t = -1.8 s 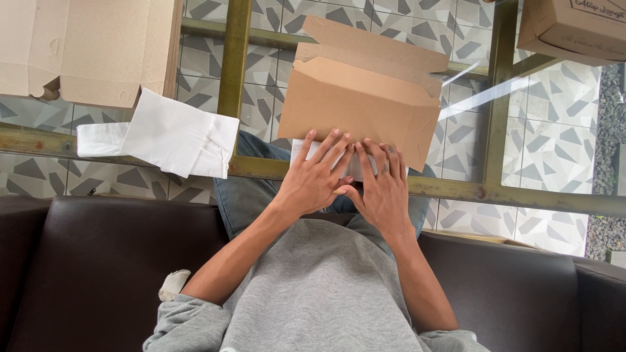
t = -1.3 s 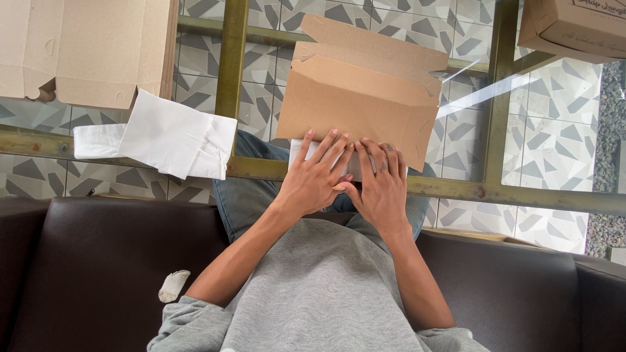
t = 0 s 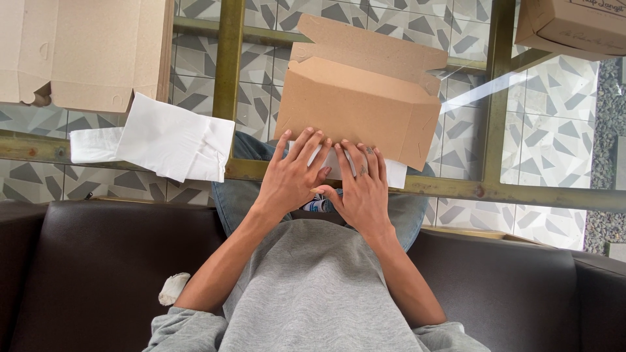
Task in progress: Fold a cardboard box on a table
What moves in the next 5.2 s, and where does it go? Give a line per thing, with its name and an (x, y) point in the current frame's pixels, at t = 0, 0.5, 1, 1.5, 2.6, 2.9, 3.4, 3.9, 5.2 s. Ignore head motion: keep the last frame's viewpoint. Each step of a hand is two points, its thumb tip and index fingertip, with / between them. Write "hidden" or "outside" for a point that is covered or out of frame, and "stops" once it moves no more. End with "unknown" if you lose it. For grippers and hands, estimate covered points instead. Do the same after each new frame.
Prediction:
left hand: (330, 169)/(331, 143) (329, 171)/(331, 145) (328, 170)/(331, 145) (330, 169)/(331, 144) (355, 182)/(356, 144) (356, 183)/(357, 144) (363, 185)/(357, 144) (371, 184)/(374, 152) (354, 175)/(347, 147)
right hand: (314, 189)/(338, 148) (313, 186)/(338, 148) (315, 187)/(338, 147) (334, 187)/(361, 149) (332, 199)/(358, 150) (332, 197)/(357, 150) (348, 184)/(376, 149) (350, 195)/(377, 150) (345, 192)/(374, 150)

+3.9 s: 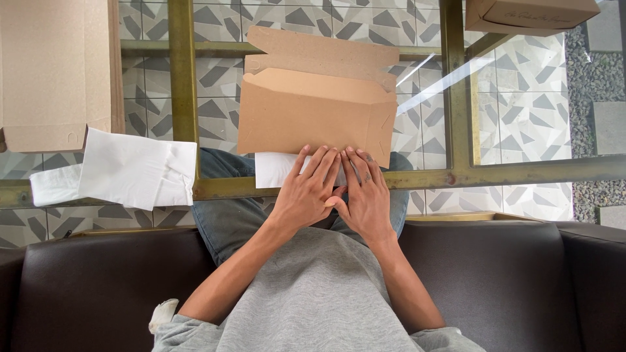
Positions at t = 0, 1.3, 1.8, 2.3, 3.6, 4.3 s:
left hand: (342, 188)/(340, 156) (323, 182)/(313, 155) (320, 185)/(313, 156) (321, 184)/(314, 157) (296, 175)/(293, 153) (301, 171)/(300, 151)
right hand: (320, 202)/(342, 154) (316, 200)/(340, 154) (305, 196)/(327, 159) (305, 196)/(327, 158) (286, 193)/(305, 154) (285, 194)/(304, 154)

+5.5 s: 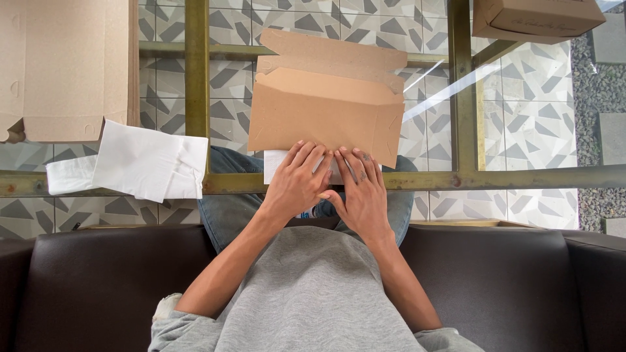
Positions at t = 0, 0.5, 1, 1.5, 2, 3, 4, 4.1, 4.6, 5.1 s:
left hand: (329, 171)/(329, 152) (329, 170)/(333, 153) (331, 170)/(333, 154) (349, 171)/(346, 151) (348, 167)/(351, 146) (346, 167)/(350, 147) (330, 170)/(329, 147) (329, 170)/(330, 147) (329, 171)/(329, 148) (317, 173)/(324, 149)
right hand: (317, 195)/(336, 155) (328, 185)/(352, 152) (328, 187)/(351, 152) (331, 199)/(350, 150) (343, 186)/(364, 148) (329, 185)/(355, 147) (313, 188)/(336, 152) stops

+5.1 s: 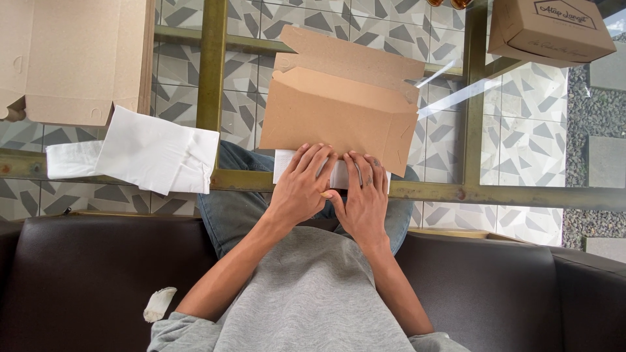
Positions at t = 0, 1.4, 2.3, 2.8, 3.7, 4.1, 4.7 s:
left hand: (326, 179)/(336, 155) (318, 177)/(321, 151) (303, 172)/(308, 149) (309, 176)/(309, 151) (297, 172)/(302, 150) (298, 172)/(301, 150) (303, 171)/(310, 152)
right hand: (321, 193)/(347, 157) (302, 193)/(327, 154) (294, 194)/(316, 153) (290, 192)/(313, 154) (287, 193)/(305, 153) (288, 193)/(305, 155) (316, 195)/(340, 160)

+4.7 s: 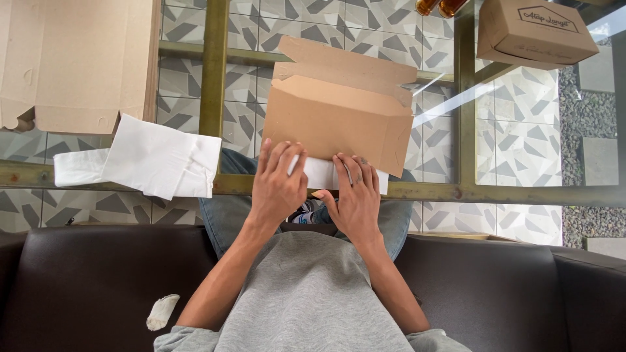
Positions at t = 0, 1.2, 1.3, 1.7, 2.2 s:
brown cardboard box blank, partly folded: (340, 108) (344, 108) (346, 109) (345, 113) (357, 104)
left hand: (300, 170)/(306, 152) (327, 172)/(332, 148) (314, 158)/(318, 133) (285, 123)/(267, 86) (284, 104)/(269, 49)
right hand: (312, 193)/(335, 158) (353, 191)/(369, 160) (369, 189)/(386, 158) (397, 148)/(431, 131) (402, 140)/(423, 112)

